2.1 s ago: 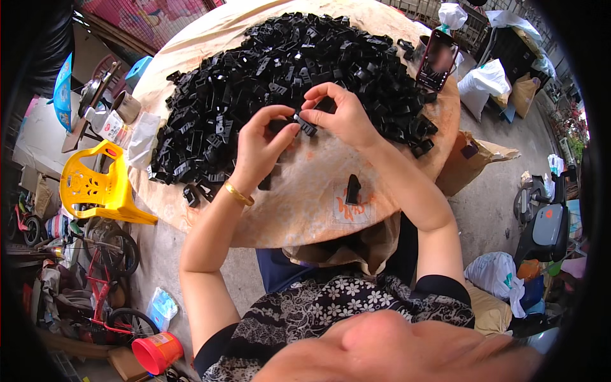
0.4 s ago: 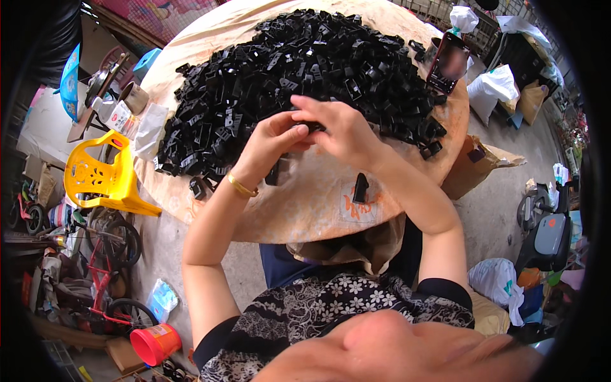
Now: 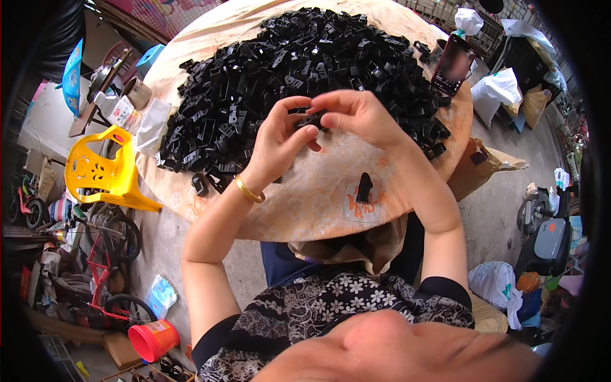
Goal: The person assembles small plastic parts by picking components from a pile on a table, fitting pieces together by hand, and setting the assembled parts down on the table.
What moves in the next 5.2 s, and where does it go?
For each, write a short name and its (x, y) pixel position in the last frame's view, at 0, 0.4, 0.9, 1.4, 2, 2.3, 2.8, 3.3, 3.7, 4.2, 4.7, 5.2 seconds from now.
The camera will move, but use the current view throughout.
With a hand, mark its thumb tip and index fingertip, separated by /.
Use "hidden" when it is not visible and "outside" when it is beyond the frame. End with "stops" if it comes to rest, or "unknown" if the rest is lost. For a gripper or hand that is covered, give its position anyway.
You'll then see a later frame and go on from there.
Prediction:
black plastic clip: (311, 120) (344, 207) stops
black plastic clip: hidden hidden hidden hidden (342, 105) (339, 128) (315, 108) (311, 106) (305, 110) (334, 174) (335, 183) (335, 183)
black plastic clip: hidden hidden hidden hidden hidden hidden hidden hidden hidden hidden (326, 131) (307, 115)
left hand: (316, 132)/(308, 104) (349, 195)/(355, 171) (329, 152)/(333, 137) (325, 148)/(326, 137) (333, 132)/(347, 118) (329, 135)/(333, 124) (304, 112)/(298, 97) (307, 119)/(303, 94) (302, 116)/(297, 86) (342, 183)/(354, 154) (312, 131)/(322, 109) (296, 110)/(300, 100)
right hand: (323, 113)/(312, 98) (339, 109)/(340, 97) (338, 106)/(337, 102) (341, 110)/(341, 97) (340, 88)/(328, 82) (347, 80)/(334, 82) (320, 117)/(311, 96) (316, 119)/(313, 94) (312, 124)/(303, 107) (347, 102)/(347, 89) (328, 141)/(320, 119) (318, 119)/(310, 102)

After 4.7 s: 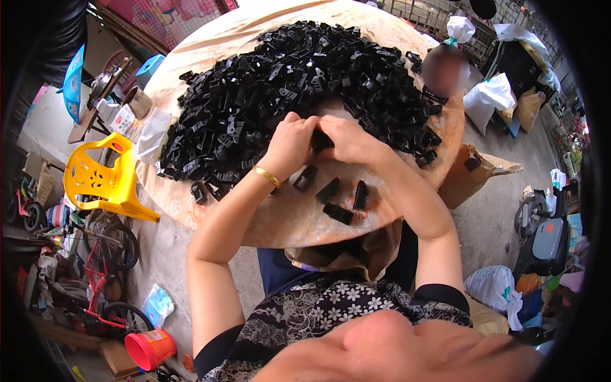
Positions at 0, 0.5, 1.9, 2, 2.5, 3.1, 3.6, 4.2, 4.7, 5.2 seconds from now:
black plastic clip: (321, 141) (303, 124) (302, 122) (295, 128) (308, 132) (319, 182) (315, 199) stops
black plastic clip: hidden hidden hidden hidden (357, 145) (357, 145) (356, 145) (290, 116) (307, 111) (312, 125)
left hand: (307, 141)/(317, 120) (292, 121)/(296, 111) (300, 122)/(299, 101) (294, 127)/(294, 107) (307, 137)/(315, 116) (331, 189)/(346, 172) (336, 167)/(337, 163) (300, 157)/(300, 146) (302, 126)/(296, 116) (303, 127)/(301, 112)
right hand: (323, 151)/(315, 129) (312, 130)/(305, 113) (313, 142)/(320, 126) (323, 190)/(323, 181) (453, 324)/(445, 323) (419, 357)/(398, 362) (365, 142)/(357, 127) (294, 122)/(292, 110) (319, 115)/(314, 100) (324, 128)/(314, 115)

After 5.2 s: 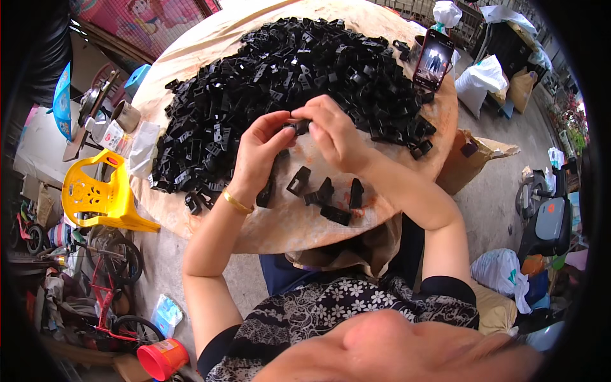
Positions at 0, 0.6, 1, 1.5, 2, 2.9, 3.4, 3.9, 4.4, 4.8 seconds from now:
black plastic clip: (299, 126) (297, 127) (296, 130) (329, 160) (342, 194) stops
black plastic clip: (299, 180) (299, 180) (299, 180) (300, 178) (302, 176) (285, 144) (289, 135) (294, 125) (292, 129) (285, 141)
left hand: (291, 128)/(288, 113) (301, 140)/(289, 111) (296, 135)/(275, 95) (329, 168)/(331, 133) (305, 187)/(307, 163) (297, 145)/(296, 121) (297, 140)/(288, 112) (293, 135)/(294, 117) (296, 129)/(297, 115) (297, 133)/(298, 121)
right hand: (313, 128)/(300, 116) (306, 133)/(300, 111) (299, 139)/(291, 112) (323, 95)/(315, 93) (311, 121)/(309, 114) (295, 154)/(286, 140) (302, 139)/(296, 122) (305, 131)/(301, 117) (306, 136)/(300, 117) (314, 117)/(313, 93)

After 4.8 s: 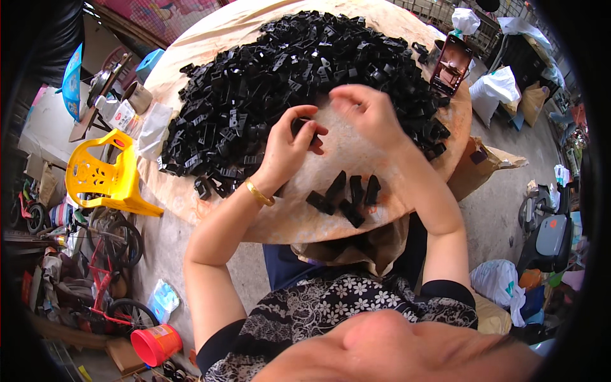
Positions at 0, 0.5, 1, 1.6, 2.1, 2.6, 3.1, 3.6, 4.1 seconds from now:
black plastic clip: (304, 130) (340, 176) (339, 173) (339, 173) (339, 173) (339, 173) (339, 173) (339, 173) hidden
black plastic clip: hidden hidden (366, 139) (367, 138) (309, 121) (312, 106) (303, 115) (332, 151) (345, 173)
left hand: (315, 124)/(316, 112) (345, 165)/(341, 143) (331, 147)/(336, 127) (350, 148)/(375, 136) (320, 116)/(309, 97) (310, 114)/(305, 96) (311, 113)/(314, 103) (339, 162)/(341, 143) (313, 111)/(312, 98)
right hand: (333, 109)/(334, 86) (352, 100)/(360, 92) (360, 83)/(358, 79) (354, 84)/(345, 65) (318, 125)/(316, 113) (323, 115)/(326, 102) (311, 132)/(309, 113) (378, 97)/(375, 94) (319, 111)/(320, 96)

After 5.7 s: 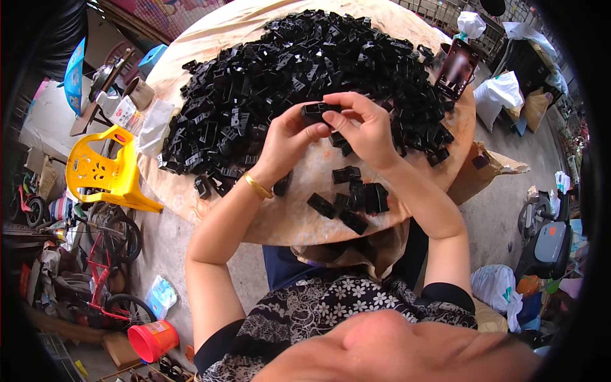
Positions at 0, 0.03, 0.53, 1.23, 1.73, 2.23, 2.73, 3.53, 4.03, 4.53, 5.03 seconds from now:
black plastic clip: (320, 112) (319, 112) (301, 117) (324, 186) stops
black plastic clip: (338, 139) (338, 139) (338, 139) (343, 137) (326, 108) (318, 104) (311, 119) (344, 156) stops
left hand: (327, 127)/(326, 109) (327, 127)/(326, 108) (314, 112)/(311, 96) (340, 140)/(340, 119) (317, 117)/(309, 106) (316, 116)/(317, 99) (324, 124)/(319, 103) (340, 152)/(341, 139) (315, 137)/(319, 124) (321, 130)/(327, 96) (313, 112)/(326, 114)
right hand: (330, 112)/(328, 97) (328, 114)/(327, 98) (319, 130)/(317, 101) (352, 107)/(347, 98) (338, 103)/(347, 90) (328, 112)/(332, 101) (321, 130)/(319, 112) (355, 93)/(348, 82) (328, 127)/(328, 118) (335, 112)/(325, 105) (331, 134)/(325, 116)

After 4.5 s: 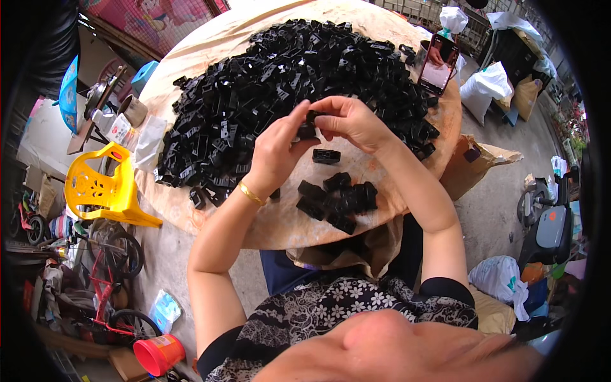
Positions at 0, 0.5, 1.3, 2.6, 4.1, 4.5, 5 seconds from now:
black plastic clip: (307, 127) (308, 134) (308, 139) (331, 168) stops
black plastic clip: hidden hidden hidden hidden (305, 129) (289, 121) (292, 117)
left hand: (306, 136)/(308, 103) (297, 120)/(310, 120) (324, 150)/(313, 125) (323, 146)/(317, 131) (302, 138)/(310, 119) (290, 126)/(287, 116) (298, 123)/(301, 116)
right hand: (317, 118)/(308, 112) (315, 139)/(308, 123) (316, 138)/(307, 120) (333, 96)/(329, 93) (305, 114)/(307, 106) (297, 120)/(290, 109) (305, 119)/(299, 102)

